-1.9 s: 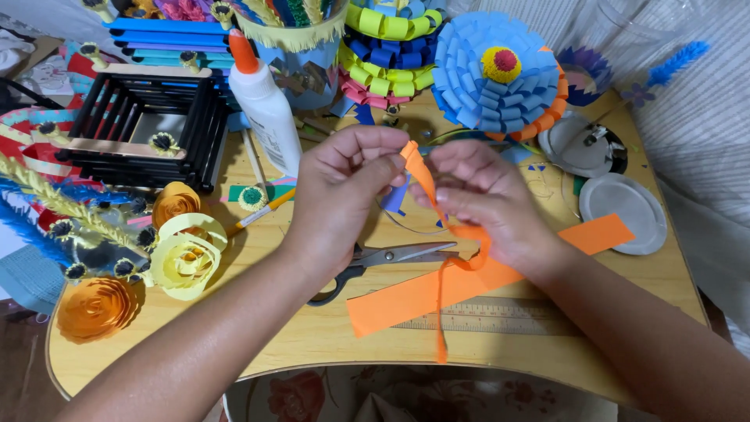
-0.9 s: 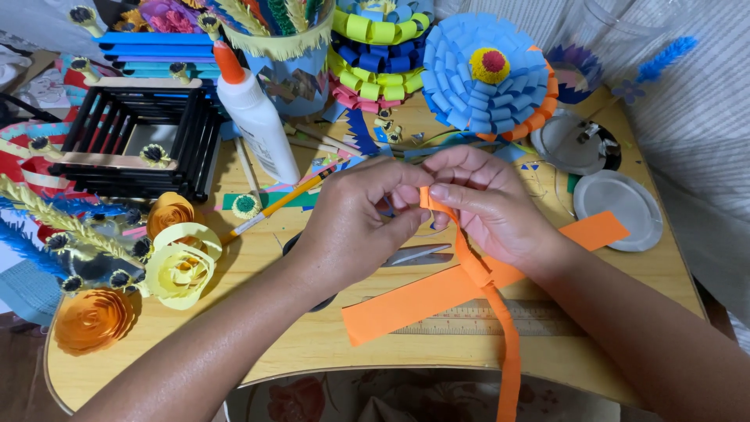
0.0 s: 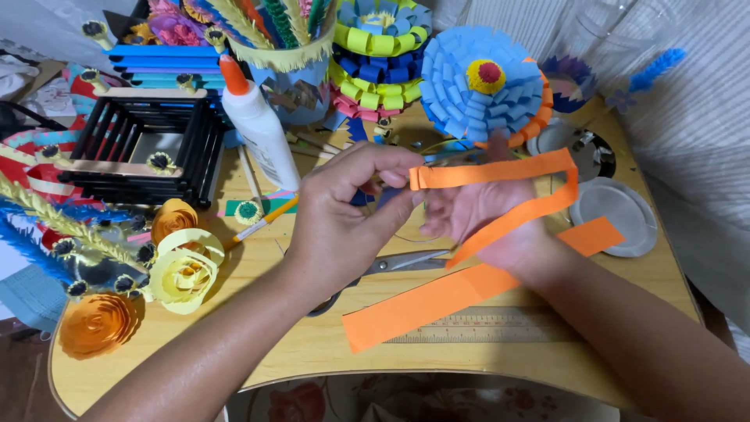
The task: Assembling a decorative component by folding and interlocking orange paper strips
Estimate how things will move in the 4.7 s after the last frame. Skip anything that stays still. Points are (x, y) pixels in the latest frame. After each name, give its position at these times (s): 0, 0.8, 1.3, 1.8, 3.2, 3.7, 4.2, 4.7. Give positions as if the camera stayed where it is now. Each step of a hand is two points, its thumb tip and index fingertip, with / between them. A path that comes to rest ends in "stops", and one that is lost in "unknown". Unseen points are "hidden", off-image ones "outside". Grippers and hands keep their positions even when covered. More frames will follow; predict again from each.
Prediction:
narrow fringed orange paper strip: (545, 163) (537, 204) (533, 208) (533, 201) (531, 199) (529, 190) (527, 188) (530, 195)
left hand: (416, 190)/(418, 167) (413, 204)/(423, 178) (420, 206)/(429, 179) (415, 203)/(425, 189) (411, 198)/(411, 192) (415, 198)/(421, 185) (414, 198)/(418, 189) (412, 194)/(409, 190)
right hand: (498, 135)/(427, 173) (430, 194)/(415, 195) (423, 203)/(416, 200) (429, 196)/(416, 200) (420, 204)/(413, 194) (424, 196)/(416, 196) (427, 192)/(416, 200) (420, 204)/(414, 197)

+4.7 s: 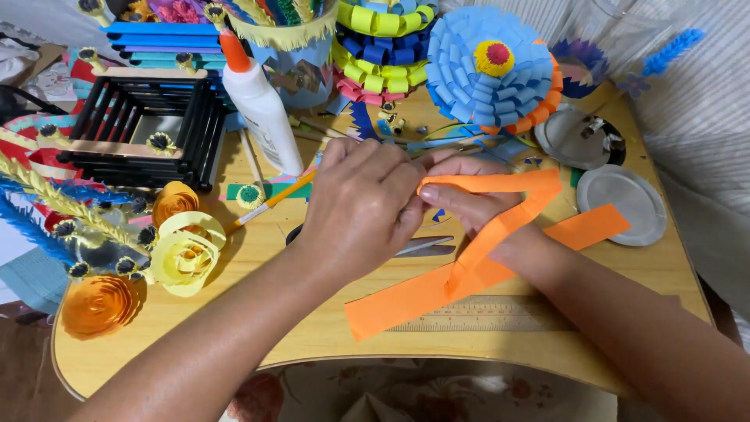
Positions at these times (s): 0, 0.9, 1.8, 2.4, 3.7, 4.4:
narrow fringed orange paper strip: (539, 182) (537, 178) (537, 184) (540, 177) (532, 194) (538, 162)
left hand: (418, 180)/(415, 176) (417, 185)/(417, 184) (426, 185)/(413, 187) (428, 190)/(423, 179) (420, 185)/(408, 193) (435, 192)/(427, 182)
right hand: (426, 191)/(420, 184) (434, 185)/(426, 190) (424, 193)/(426, 191) (432, 188)/(429, 187) (422, 198)/(428, 164) (435, 182)/(430, 146)

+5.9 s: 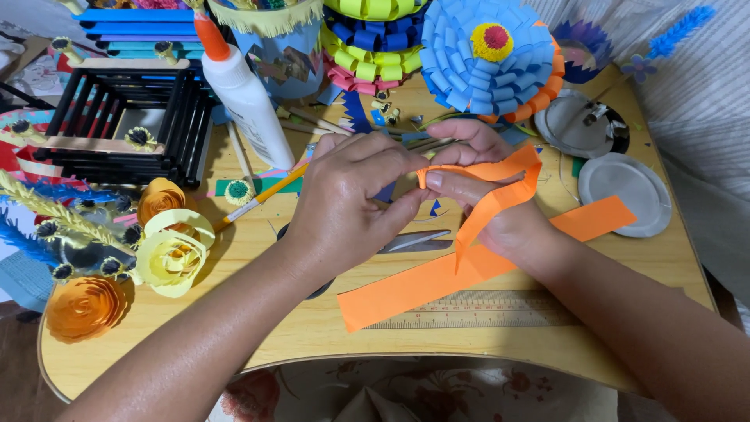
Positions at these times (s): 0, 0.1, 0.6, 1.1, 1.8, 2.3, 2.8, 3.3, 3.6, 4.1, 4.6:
narrow fringed orange paper strip: (525, 159) (525, 159) (513, 177) (509, 184) (506, 158) (501, 159) (497, 180) (492, 184) (499, 171) (493, 171) (480, 191)
left hand: (428, 189)/(427, 169) (431, 187)/(430, 170) (417, 187)/(411, 173) (413, 162)/(398, 195) (423, 185)/(429, 170) (417, 181)/(411, 181) (420, 178)/(409, 183) (402, 175)/(402, 198) (422, 183)/(425, 174) (422, 185)/(414, 179) (408, 182)/(400, 190)
right hand: (427, 175)/(428, 134) (428, 176)/(429, 134) (423, 180)/(431, 132) (423, 191)/(429, 129) (428, 184)/(425, 126) (422, 189)/(421, 127) (420, 189)/(431, 124) (414, 197)/(422, 129) (417, 191)/(421, 124) (419, 190)/(418, 124) (412, 200)/(423, 123)

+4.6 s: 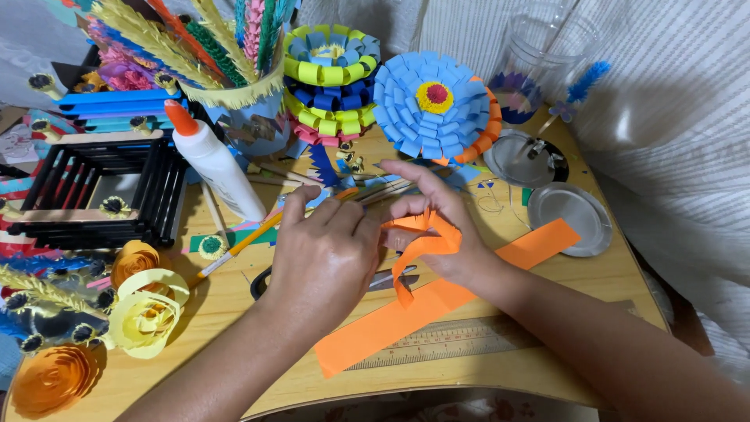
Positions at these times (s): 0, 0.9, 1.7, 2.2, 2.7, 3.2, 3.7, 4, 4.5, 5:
narrow fringed orange paper strip: (438, 224) (449, 218) (462, 204) (450, 217) (464, 208) (467, 222) (462, 240) (460, 239) (453, 243) (449, 244)
left hand: (373, 222)/(366, 230) (372, 222)/(362, 223) (378, 216)/(368, 219) (377, 211)/(380, 208) (389, 227)/(391, 202) (384, 216)/(385, 200) (377, 208)/(371, 194) (380, 208)/(364, 198) (392, 225)/(367, 203) (394, 234)/(372, 212)
right hand: (379, 237)/(383, 167) (380, 228)/(389, 154) (400, 207)/(381, 157) (385, 227)/(389, 160) (397, 211)/(384, 157) (393, 216)/(403, 147) (392, 228)/(401, 150) (393, 234)/(408, 142) (382, 252)/(397, 148) (381, 251)/(387, 155)

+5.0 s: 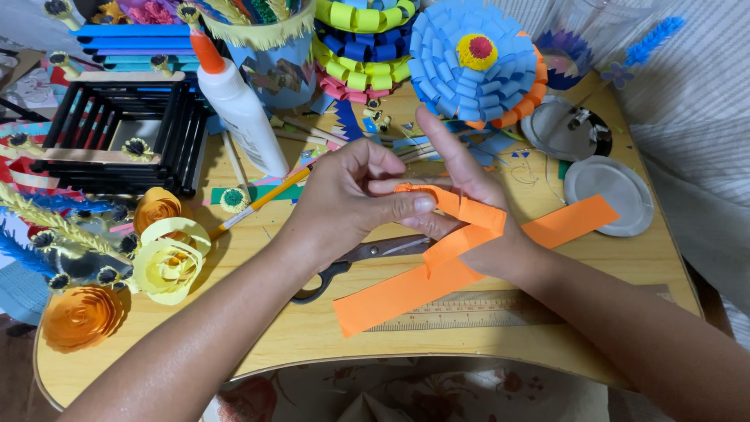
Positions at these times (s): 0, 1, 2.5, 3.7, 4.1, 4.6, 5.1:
narrow fringed orange paper strip: (483, 217) (487, 192) (489, 199) (472, 199) (454, 213) (452, 217) (456, 201)
left hand: (424, 202)/(400, 178) (416, 185)/(417, 168) (413, 181)/(413, 173) (423, 197)/(382, 152) (435, 212)/(389, 154) (435, 211)/(386, 194) (431, 213)/(396, 184)
right hand: (410, 219)/(423, 116) (415, 187)/(434, 107) (419, 184)/(441, 121) (418, 208)/(409, 155) (398, 237)/(418, 123) (416, 232)/(411, 125) (429, 191)/(409, 120)

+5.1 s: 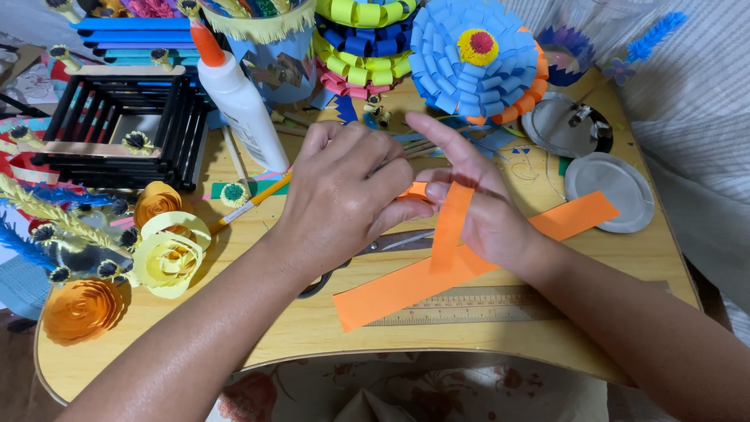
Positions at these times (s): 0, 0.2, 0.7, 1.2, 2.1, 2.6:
narrow fringed orange paper strip: (457, 197) (466, 185) (453, 192) (445, 194) (456, 182) (445, 167)
left hand: (432, 208)/(397, 180) (438, 201)/(400, 174) (410, 180)/(395, 175) (416, 187)/(400, 179) (409, 180)/(404, 152) (395, 164)/(386, 144)
right hand: (429, 188)/(410, 116) (441, 170)/(420, 111) (423, 182)/(416, 114) (418, 187)/(413, 116) (512, 124)/(420, 103) (446, 179)/(428, 99)

